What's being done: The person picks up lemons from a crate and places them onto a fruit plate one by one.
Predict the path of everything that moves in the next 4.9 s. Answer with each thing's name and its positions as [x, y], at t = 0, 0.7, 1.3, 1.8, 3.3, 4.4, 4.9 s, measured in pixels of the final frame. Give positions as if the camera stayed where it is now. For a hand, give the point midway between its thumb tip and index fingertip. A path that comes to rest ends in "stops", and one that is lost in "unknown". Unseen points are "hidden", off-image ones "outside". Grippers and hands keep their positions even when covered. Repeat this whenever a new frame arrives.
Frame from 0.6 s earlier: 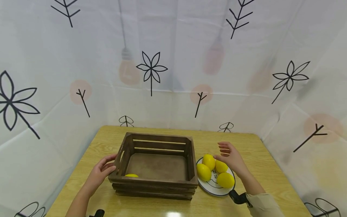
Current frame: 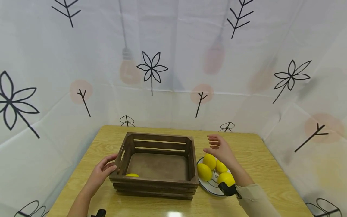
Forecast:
right hand: [211, 143] [195, 135] [186, 132] [178, 130] [147, 146] [138, 171] [139, 169]

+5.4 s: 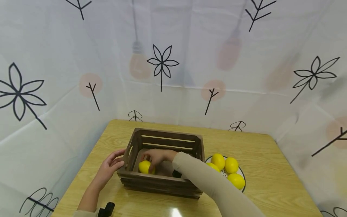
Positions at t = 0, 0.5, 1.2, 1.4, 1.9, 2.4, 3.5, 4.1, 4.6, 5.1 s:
yellow lemon: [146, 168] [142, 160] [140, 147] [141, 143] [152, 139] [167, 136] [197, 139] [212, 149] [221, 160] [222, 173]
right hand: [149, 168] [146, 158] [145, 144] [147, 141] [158, 136] [174, 134] [205, 138] [219, 147] [229, 159] [229, 171]

